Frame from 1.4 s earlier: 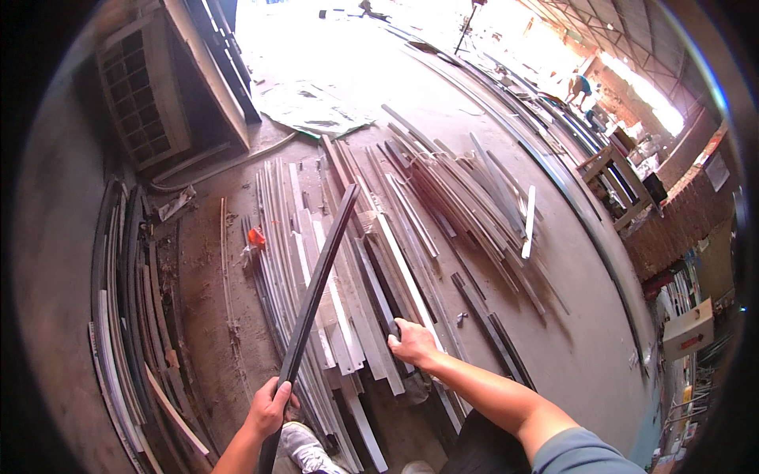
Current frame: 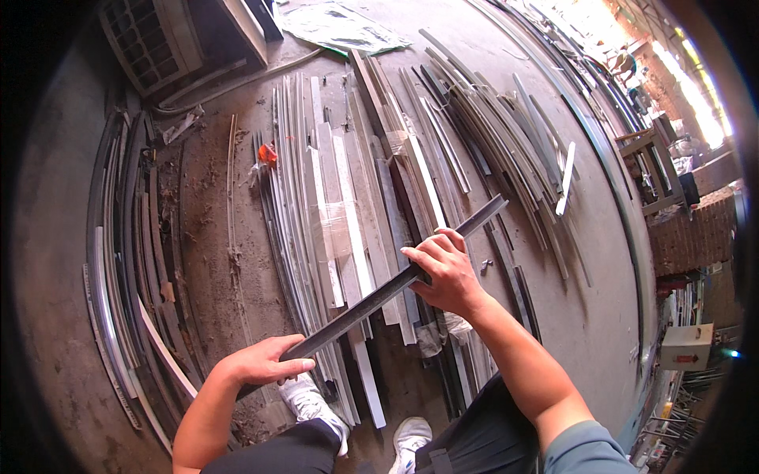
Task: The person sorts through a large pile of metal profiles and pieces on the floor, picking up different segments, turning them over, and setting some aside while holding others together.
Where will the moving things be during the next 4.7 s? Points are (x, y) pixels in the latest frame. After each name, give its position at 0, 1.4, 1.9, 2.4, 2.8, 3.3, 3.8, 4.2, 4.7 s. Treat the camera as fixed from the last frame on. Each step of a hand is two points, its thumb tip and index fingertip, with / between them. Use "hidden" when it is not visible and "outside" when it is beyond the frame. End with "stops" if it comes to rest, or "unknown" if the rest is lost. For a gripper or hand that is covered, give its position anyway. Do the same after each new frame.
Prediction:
dark metal profile: (377, 299) (384, 199) (408, 215) (391, 191) stops
pair of long dark metal profiles: hidden hidden (91, 271) (91, 271) (96, 292) (81, 322) (133, 311) (198, 314) (200, 306)
left hand: (313, 367)/(306, 363) (385, 286)/(374, 260) (284, 305)/(275, 283) (160, 358)/(145, 361) (166, 358)/(152, 358) (178, 365)/(180, 361) (217, 381)/(227, 377) (225, 371)/(249, 377) (222, 366)/(241, 374)
right hand: (416, 280)/(407, 252) (376, 326)/(379, 289) (421, 322)/(432, 289) (391, 333)/(396, 297) (374, 344)/(374, 317) (349, 362)/(345, 341) (253, 345)/(254, 320) (252, 317)/(257, 314) (255, 318)/(262, 317)

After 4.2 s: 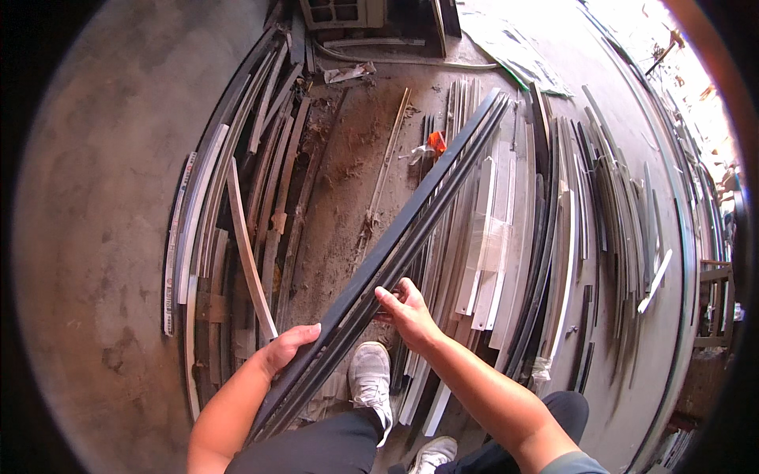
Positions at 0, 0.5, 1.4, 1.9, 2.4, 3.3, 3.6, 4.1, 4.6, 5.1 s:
pair of long dark metal profiles: (379, 270) (386, 263) (395, 263) (404, 262) (437, 223) (451, 204) (456, 183) (564, 119) (689, 227) (649, 352)
left hand: (318, 326)/(337, 341) (321, 321)/(334, 336) (327, 322)/(342, 336) (345, 350)/(347, 333) (352, 363)/(346, 332) (360, 365)/(352, 343) (362, 349)/(348, 322) (407, 278)/(380, 228) (379, 310)/(376, 292) (379, 240)/(383, 222)
right hand: (380, 288)/(381, 286) (381, 290)/(384, 291) (388, 289)/(385, 285) (374, 289)/(385, 285) (362, 293)/(381, 281) (401, 244)/(419, 227) (414, 218)/(430, 206) (548, 105)/(554, 103) (676, 257)/(684, 251) (620, 390)/(623, 391)

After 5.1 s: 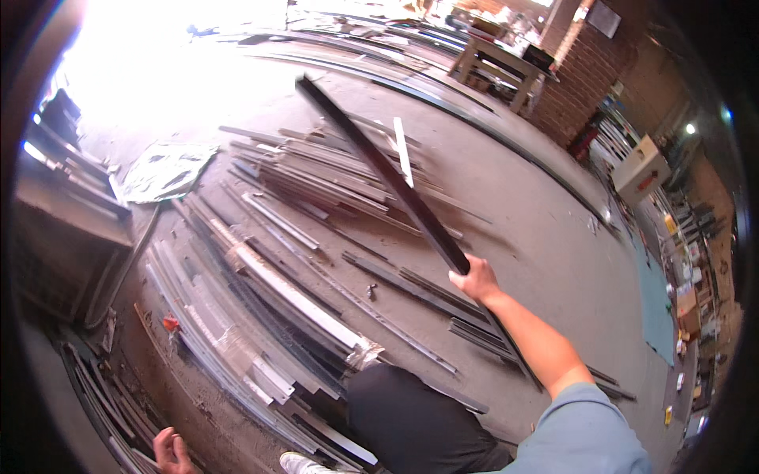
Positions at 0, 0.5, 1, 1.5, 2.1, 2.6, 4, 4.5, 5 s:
pair of long dark metal profiles: (429, 225) (462, 355) (479, 360) stops
left hand: (177, 439)/(171, 429) (262, 433)/(250, 411) (299, 417)/(285, 391) (319, 382)/(299, 354) (357, 374)/(333, 345) (346, 447)/(378, 433) outside outside outside
right hand: (450, 272)/(459, 265) (486, 377)/(492, 369) (466, 346)/(471, 335) (336, 325)/(333, 313) (359, 360)/(336, 356) outside/(321, 443) outside outside outside

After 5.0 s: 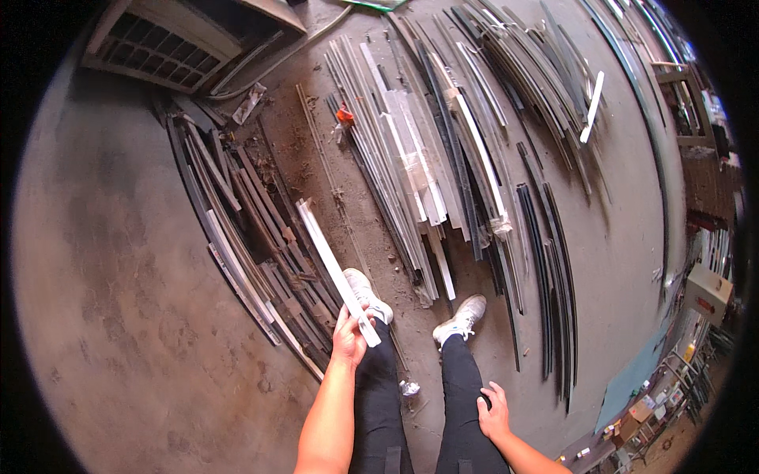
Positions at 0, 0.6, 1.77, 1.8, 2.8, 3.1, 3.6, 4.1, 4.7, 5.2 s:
short white metal profile: (337, 273) (391, 255) (408, 168) (408, 168) hidden hidden hidden hidden hidden hidden
taped bundle of dusty metal profiles: (279, 241) (279, 241) (279, 241) (279, 241) (279, 241) (279, 256) (289, 257) (286, 277) (265, 304) (281, 400)
left hand: (358, 314)/(357, 299) (407, 312)/(407, 291) (353, 327)/(335, 318) (342, 328)/(323, 320) (323, 295)/(298, 300) (322, 294)/(300, 299) (331, 290)/(310, 295) (337, 320)/(320, 318) (349, 385)/(321, 372) (377, 431)/(350, 409)
right hand: (481, 401)/(484, 392) (477, 406)/(479, 399) (479, 402)/(483, 392) (479, 402)/(483, 392) (482, 386)/(484, 374) (483, 382)/(485, 372) (473, 379)/(473, 368) (475, 380)/(476, 371) (416, 371)/(423, 341) (210, 444)/(238, 327)

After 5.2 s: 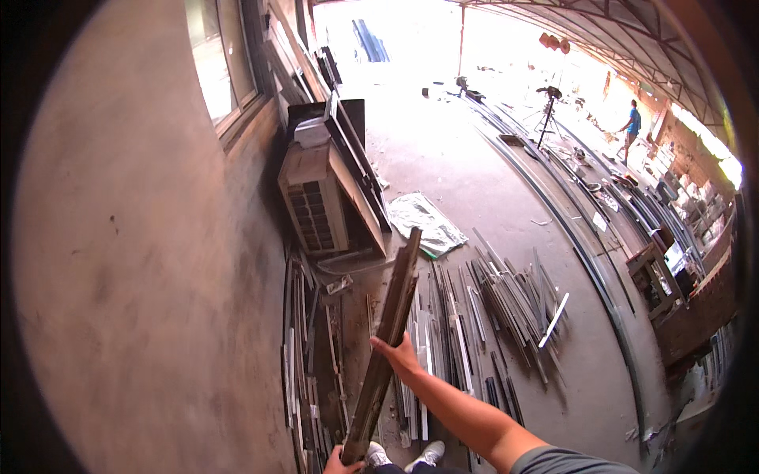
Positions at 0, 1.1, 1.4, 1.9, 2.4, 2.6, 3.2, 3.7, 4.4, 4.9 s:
taped bundle of dusty metal profiles: (384, 350) (337, 391) (336, 437) outside outside outside outside outside outside outside
left hand: (363, 463)/(350, 446) outside outside outside outside outside outside outside outside outside
right hand: (372, 340)/(385, 329) (315, 405)/(339, 371) (323, 441)/(340, 413) outside/(350, 445) outside outside outside outside outside outside

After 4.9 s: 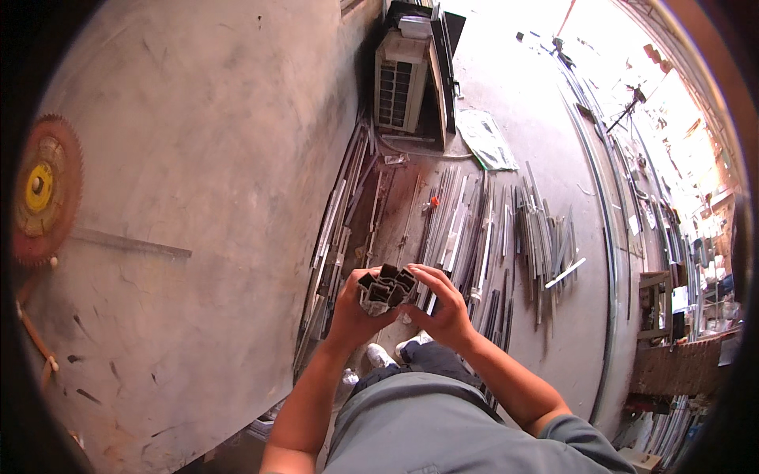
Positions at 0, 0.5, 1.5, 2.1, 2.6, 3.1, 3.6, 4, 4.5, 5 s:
taped bundle of dusty metal profiles: (385, 290) (409, 284) (423, 311) (311, 296) (295, 312) (297, 318) (307, 320) (313, 315) (324, 305) (342, 301)
left hand: (400, 307)/(381, 276) (424, 302)/(395, 268) (398, 311)/(399, 289) (299, 308)/(261, 278) (241, 324)/(222, 306) (256, 344)/(234, 315) (275, 355)/(250, 317) (269, 344)/(252, 313) (270, 328)/(244, 286) (310, 307)/(282, 284)
right hand: (407, 307)/(412, 271) (412, 320)/(433, 276) (417, 329)/(431, 278) (386, 336)/(395, 307) (422, 339)/(430, 325) (413, 346)/(419, 331) (420, 338)/(425, 324) (429, 342)/(434, 329) (445, 351)/(452, 343) (461, 376)/(469, 370)

